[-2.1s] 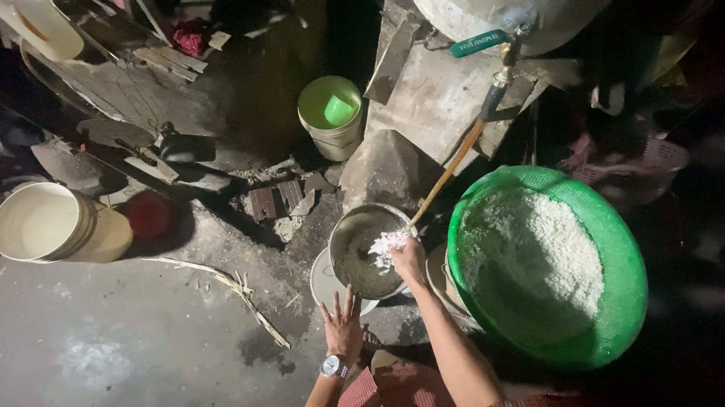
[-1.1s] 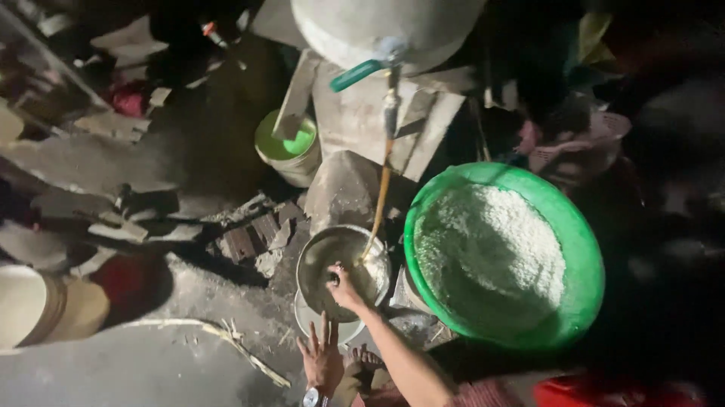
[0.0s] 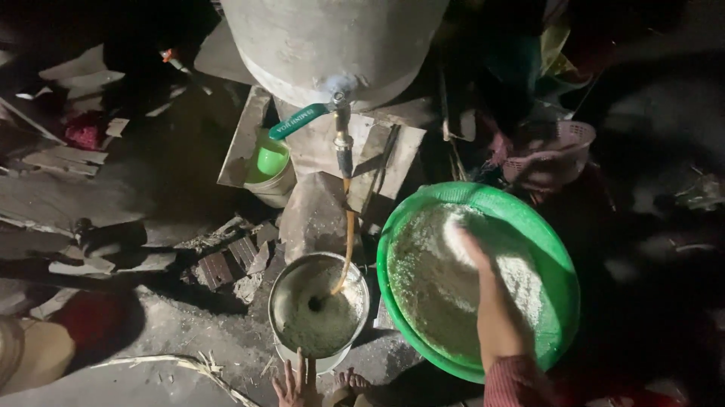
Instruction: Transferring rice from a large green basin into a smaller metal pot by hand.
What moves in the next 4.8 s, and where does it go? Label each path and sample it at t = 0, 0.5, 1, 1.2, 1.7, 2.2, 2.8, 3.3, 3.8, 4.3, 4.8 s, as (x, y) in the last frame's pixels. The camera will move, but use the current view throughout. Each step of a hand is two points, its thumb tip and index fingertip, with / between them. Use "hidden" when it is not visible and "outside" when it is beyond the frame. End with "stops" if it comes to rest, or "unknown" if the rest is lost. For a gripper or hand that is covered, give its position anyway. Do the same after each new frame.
handful of white rice: hidden (431, 290) (447, 277) (449, 278) (417, 272) (330, 302) stops
right hand: (464, 232)/(464, 228) (429, 267)/(428, 268) (471, 267)/(443, 267) (480, 267)/(446, 258) (437, 263)/(412, 254) (342, 283)/(324, 288) (345, 282)/(325, 286) (348, 285)/(333, 293) (344, 284)/(328, 286) (347, 283)/(333, 297) (343, 287)/(327, 296)

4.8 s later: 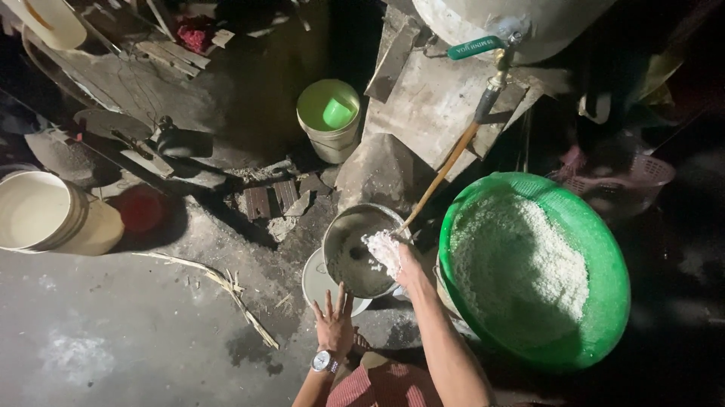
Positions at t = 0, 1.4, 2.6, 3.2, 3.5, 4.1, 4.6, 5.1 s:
handful of white rice: (385, 251) (386, 240) (391, 231) hidden hidden hidden hidden hidden
right hand: (398, 245)/(380, 249) (382, 238)/(402, 236) (382, 223)/(379, 223) (369, 269)/(369, 264) (370, 269)/(370, 268) (345, 276)/(355, 266) (378, 251)/(375, 257) (393, 243)/(384, 246)

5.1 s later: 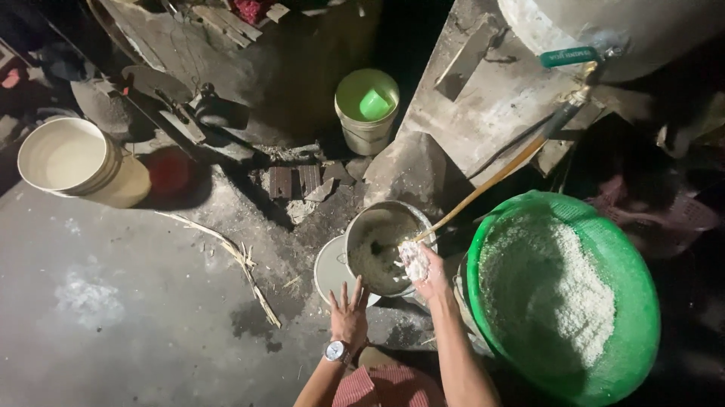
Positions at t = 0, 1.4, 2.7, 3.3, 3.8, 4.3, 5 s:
handful of white rice: (413, 260) (413, 241) hidden hidden hidden hidden hidden
handful of white rice: hidden hidden hidden (507, 301) (532, 282) (415, 257) (407, 257)
right hand: (419, 246)/(409, 247) (410, 237)/(421, 243) (481, 281)/(490, 263) (530, 293)/(515, 307) (566, 283)/(543, 264) (423, 242)/(418, 241) (415, 242)/(401, 237)

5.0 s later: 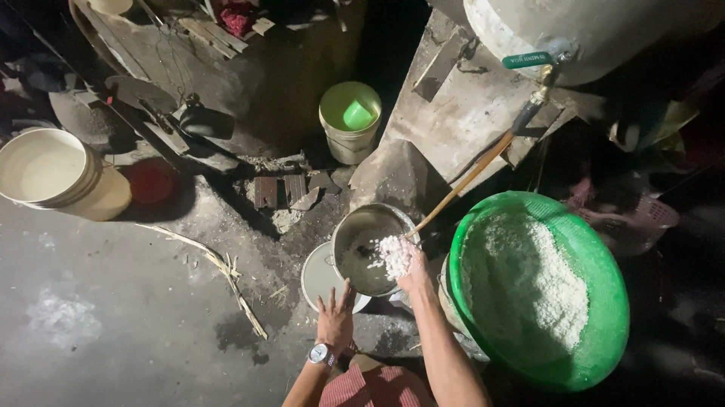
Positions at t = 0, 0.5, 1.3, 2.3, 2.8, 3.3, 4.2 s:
left hand: (344, 314)/(357, 287) (353, 310)/(358, 286) (374, 279)/(375, 281) (226, 298)/(218, 303) (324, 322)/(315, 317) (266, 381)/(267, 387) (309, 314)/(313, 306)
right hand: (402, 240)/(389, 236) (406, 232)/(400, 230) (402, 224)/(393, 226) (385, 249)/(377, 249) (393, 242)/(416, 248) (388, 246)/(407, 246) (382, 242)/(391, 247)

